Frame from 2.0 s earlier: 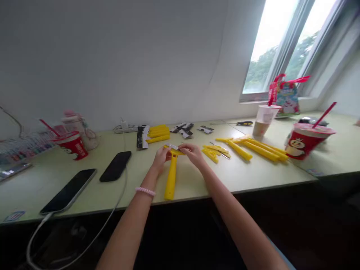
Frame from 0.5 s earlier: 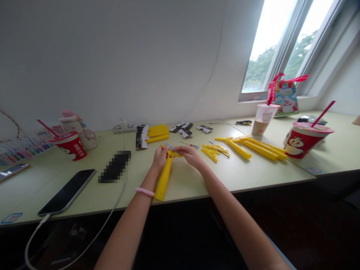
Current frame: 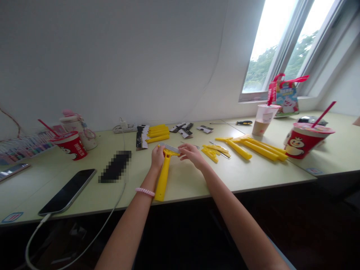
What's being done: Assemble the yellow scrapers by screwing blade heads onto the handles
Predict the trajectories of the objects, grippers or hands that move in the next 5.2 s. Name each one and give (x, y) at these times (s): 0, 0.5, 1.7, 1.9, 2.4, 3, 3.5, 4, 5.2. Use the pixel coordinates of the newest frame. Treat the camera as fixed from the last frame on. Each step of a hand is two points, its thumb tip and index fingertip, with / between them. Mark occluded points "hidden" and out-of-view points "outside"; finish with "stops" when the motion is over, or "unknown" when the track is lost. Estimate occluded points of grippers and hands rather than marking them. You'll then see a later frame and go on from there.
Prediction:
yellow scraper handle: (164, 175) (173, 173) (175, 175) stops
yellow blade clamp plate: (210, 155) (210, 155) (210, 155) (210, 155) (210, 155) (207, 154) (204, 154) (182, 138) (174, 152)
right hand: (178, 150)/(177, 149) (182, 150)/(183, 150) (182, 150)/(184, 150) (182, 151)/(184, 150) (182, 149)/(180, 149) (212, 154)/(214, 151) (209, 158)/(210, 158) (186, 144)/(184, 136) (179, 151)/(179, 151)

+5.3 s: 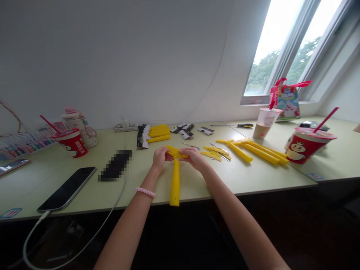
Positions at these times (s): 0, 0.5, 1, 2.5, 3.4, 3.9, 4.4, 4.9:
yellow scraper handle: (175, 178) (177, 179) (178, 178) (167, 177) (163, 171) (163, 171) (166, 175) (167, 176)
yellow blade clamp plate: (175, 152) (175, 152) (175, 153) (177, 155) (163, 150) (163, 149) (175, 155) (174, 155)
left hand: (169, 149)/(171, 151) (168, 150)/(170, 150) (167, 147)/(170, 149) (175, 150)/(178, 155) (165, 149)/(163, 150) (164, 150)/(163, 150) (177, 156)/(177, 156) (179, 157)/(179, 157)
right hand: (180, 152)/(179, 151) (180, 153)/(177, 148) (180, 153)/(177, 147) (179, 154)/(180, 156) (176, 154)/(173, 154) (172, 157)/(171, 157) (176, 149)/(175, 149) (174, 152)/(174, 152)

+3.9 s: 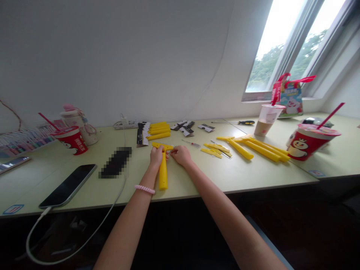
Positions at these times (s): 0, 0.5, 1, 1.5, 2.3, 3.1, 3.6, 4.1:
yellow blade clamp plate: (163, 146) (175, 152) (174, 152) (176, 152) (159, 145) (166, 146) (167, 146) (171, 148)
left hand: (164, 147)/(163, 147) (177, 153)/(177, 153) (179, 154)/(178, 154) (176, 152)/(175, 152) (161, 145)/(159, 147) (169, 148)/(168, 147) (171, 148)/(168, 147) (172, 148)/(171, 148)
right hand: (172, 154)/(171, 154) (176, 146)/(175, 146) (174, 150)/(174, 149) (180, 142)/(178, 143) (171, 152)/(168, 154) (173, 149)/(172, 149) (174, 149)/(174, 144) (177, 149)/(178, 148)

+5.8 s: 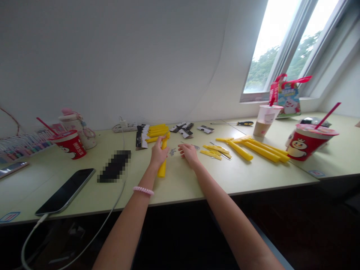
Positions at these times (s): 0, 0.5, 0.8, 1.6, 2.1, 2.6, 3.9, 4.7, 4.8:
yellow blade clamp plate: (165, 139) (170, 138) (169, 139) (171, 144) (167, 143) stops
small screwdriver: (196, 147) (196, 147) (196, 147) (196, 147) (192, 146) (199, 138) (186, 143) (187, 145) (187, 145)
right hand: (181, 145)/(177, 147) (176, 150)/(175, 150) (176, 152)/(175, 152) (177, 148)/(178, 149) (191, 143)/(190, 143) (202, 136)/(200, 136) (191, 139)/(192, 141) stops

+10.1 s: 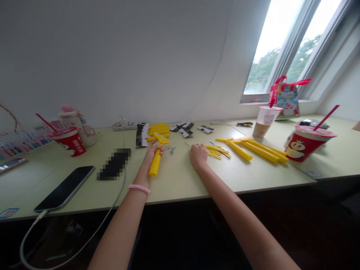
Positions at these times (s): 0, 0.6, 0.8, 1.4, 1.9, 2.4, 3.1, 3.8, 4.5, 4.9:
yellow scraper handle: (156, 158) (156, 159) (156, 159) (157, 159) (159, 162) (161, 166) (159, 160) (160, 161) stops
yellow blade clamp plate: (161, 139) (162, 139) (162, 139) (164, 139) (171, 142) (175, 145) (169, 142) (170, 143) stops
small screwdriver: (190, 146) (194, 152) (194, 152) (194, 152) (194, 152) (194, 152) (191, 149) (188, 139) (188, 141) (188, 143)
left hand: (163, 146)/(159, 138) (163, 147)/(159, 138) (164, 147)/(159, 138) (164, 147)/(160, 138) (170, 152)/(169, 141) (174, 157)/(174, 145) (169, 150)/(167, 139) (169, 150)/(167, 140) (171, 152)/(169, 142) (172, 153)/(170, 143)
right hand: (194, 149)/(191, 151) (175, 151)/(173, 152) (175, 152)/(173, 153) (178, 152)/(177, 153) (179, 143)/(178, 145) (178, 144)/(178, 145) (194, 150)/(196, 152) (189, 140)/(187, 139) (192, 138)/(189, 143) (192, 139)/(190, 140)

